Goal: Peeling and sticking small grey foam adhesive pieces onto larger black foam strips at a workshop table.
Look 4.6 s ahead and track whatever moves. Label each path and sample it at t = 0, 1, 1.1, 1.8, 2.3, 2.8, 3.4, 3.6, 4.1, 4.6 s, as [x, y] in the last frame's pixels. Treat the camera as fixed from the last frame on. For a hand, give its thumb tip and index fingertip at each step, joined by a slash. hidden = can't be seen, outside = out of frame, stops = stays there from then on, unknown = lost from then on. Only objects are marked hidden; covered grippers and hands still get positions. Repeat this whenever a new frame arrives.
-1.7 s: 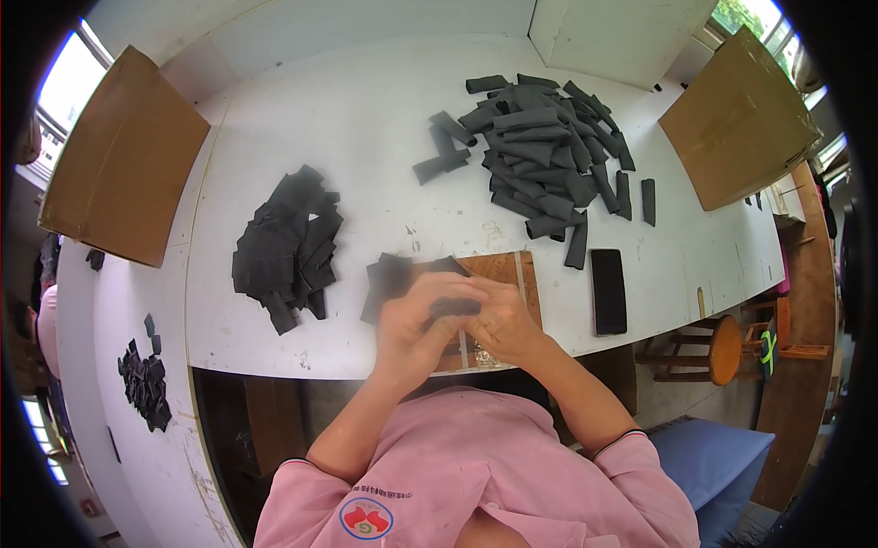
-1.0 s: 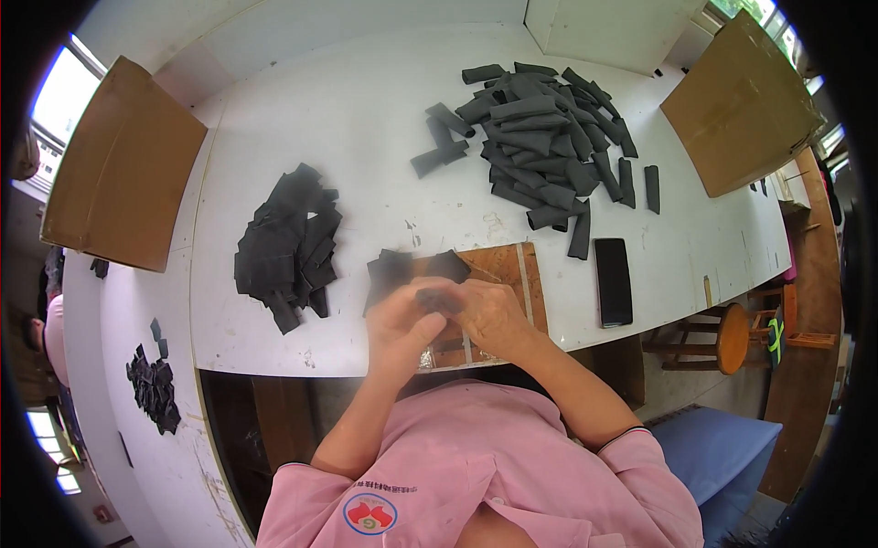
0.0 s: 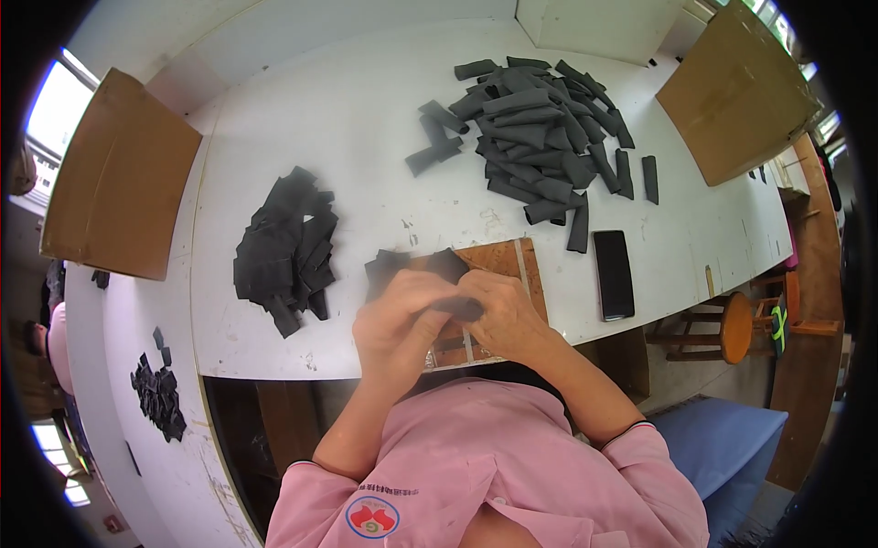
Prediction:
dark grey fabric sleeve: [457, 307] [430, 302] [426, 302] [463, 300] [533, 99] [520, 118] stops
dark grey fabric sleeve: [388, 269] [388, 269] [388, 269] [388, 269] [388, 269] [382, 281] [451, 376] [495, 362] [497, 356] [491, 347]
left hand: [451, 307]/[453, 296] [393, 294]/[401, 282] [395, 295]/[402, 286] [485, 312]/[480, 306] [383, 271]/[356, 259] [354, 275]/[349, 275] [457, 340]/[454, 334] [429, 354]/[438, 331] [461, 377]/[460, 360] [450, 369]/[455, 358]
right hand: [444, 313]/[456, 302] [439, 315]/[460, 309] [440, 315]/[462, 309] [448, 315]/[458, 309] [509, 140]/[502, 168] [447, 334]/[450, 344] [445, 380]/[445, 347] [492, 346]/[487, 338] [496, 337]/[491, 330] [488, 337]/[486, 330]

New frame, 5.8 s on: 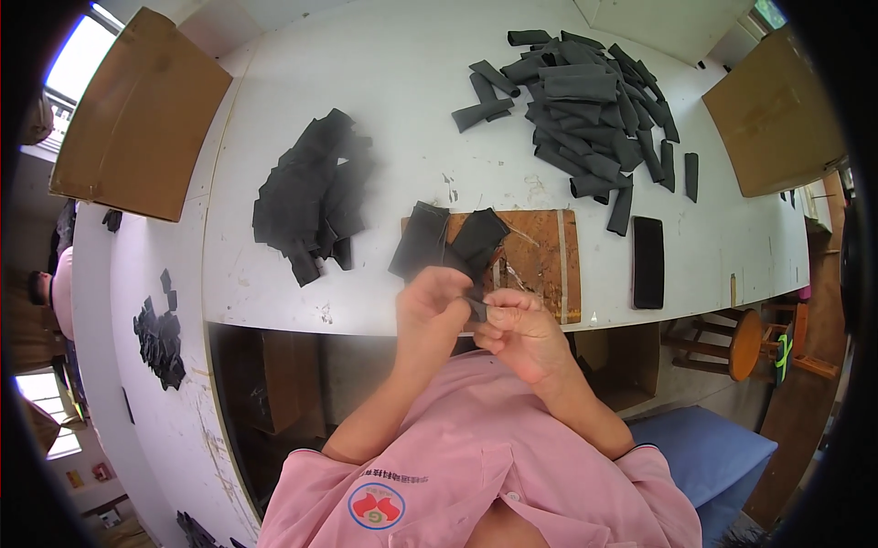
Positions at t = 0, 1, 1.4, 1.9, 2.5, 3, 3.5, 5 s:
dark grey fabric sleeve: [475, 306] [505, 281] [506, 320] [494, 304] [484, 250] [477, 255] [501, 255] [495, 253]
left hand: [470, 301]/[474, 282] [464, 311]/[452, 300] [497, 332]/[495, 269] [472, 292]/[473, 267] [451, 242]/[477, 223] [447, 244]/[462, 213] [489, 265]/[486, 250] [508, 266]/[508, 248]
right hand: [494, 301]/[487, 304] [485, 314]/[501, 312] [511, 305]/[531, 301] [505, 291]/[519, 290] [502, 230]/[499, 252] [487, 230]/[494, 251] [506, 230]/[507, 238] [489, 269]/[503, 255]

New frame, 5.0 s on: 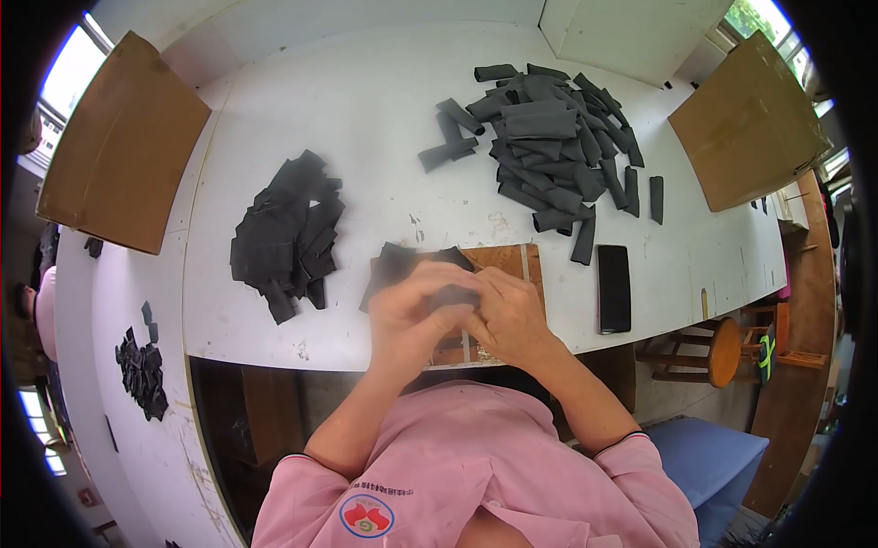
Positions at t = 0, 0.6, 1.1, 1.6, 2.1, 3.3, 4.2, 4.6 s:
dark grey fabric sleeve: [454, 296] [460, 293] [453, 299] [430, 303] [548, 102] [536, 112] stops
dark grey fabric sleeve: [390, 269] [390, 269] [390, 269] [390, 269] [397, 262] [430, 334] [428, 327] [427, 324]
left hand: [467, 307]/[467, 290] [469, 301]/[469, 294] [464, 306]/[470, 287] [392, 293]/[407, 293] [401, 271]/[386, 254] [391, 381]/[391, 350] [411, 385]/[403, 364] [413, 374]/[403, 357]
right hand: [452, 308]/[466, 294] [450, 308]/[458, 300] [448, 311]/[455, 302] [441, 316]/[464, 312] [518, 161]/[509, 194] [431, 323]/[415, 328] [432, 320]/[416, 333] [427, 322]/[410, 323]

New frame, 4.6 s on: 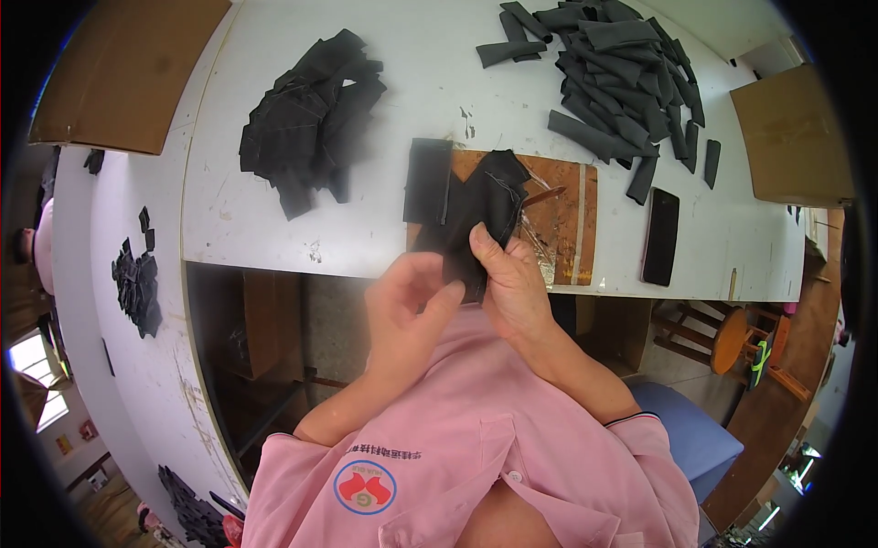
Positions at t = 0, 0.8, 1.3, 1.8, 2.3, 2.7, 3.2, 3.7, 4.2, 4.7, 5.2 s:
dark grey fabric sleeve: [480, 230] [486, 242] [492, 258] [508, 261] [538, 250] [522, 204] [513, 205] [486, 184] [532, 207] [557, 220] [510, 191]
left hand: [456, 289]/[447, 268] [457, 260]/[452, 250] [464, 288]/[453, 260] [464, 274]/[460, 237] [499, 250]/[486, 228] [469, 185]/[508, 168] [475, 198]/[499, 186] [453, 201]/[461, 189] [543, 218]/[545, 210] [547, 218]/[548, 197] [443, 170]/[455, 169]
right hand: [481, 228]/[458, 227] [477, 272]/[483, 260] [480, 270]/[481, 260] [509, 252]/[506, 270] [533, 250]/[544, 250] [534, 178]/[533, 206] [508, 187]/[511, 205] [509, 219]/[531, 208] [504, 226]/[507, 208] [512, 224]/[522, 216] [506, 225]/[532, 222]

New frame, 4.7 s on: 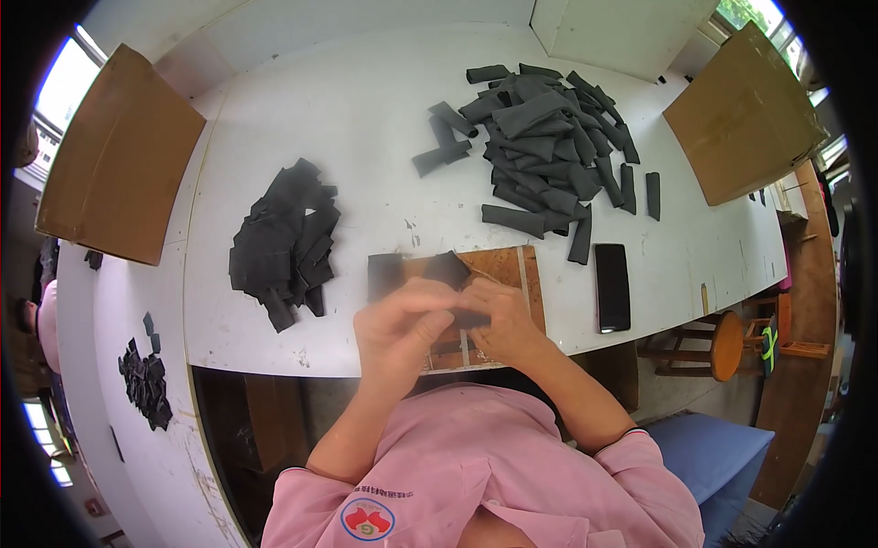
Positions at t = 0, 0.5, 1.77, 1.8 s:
dark grey fabric sleeve: [466, 316] [421, 305] hidden hidden
dark grey fabric sleeve: [386, 277] [386, 277] [365, 280] [367, 285]
pile of grey fabric sleeves: [549, 144] [549, 144] [536, 89] [534, 86]
left hand: [454, 318]/[455, 301] [370, 298]/[379, 295] [353, 284]/[348, 289] [351, 285]/[347, 290]
right hand: [453, 319]/[461, 310] [445, 321]/[467, 315] [544, 149]/[555, 147] [547, 146]/[557, 141]

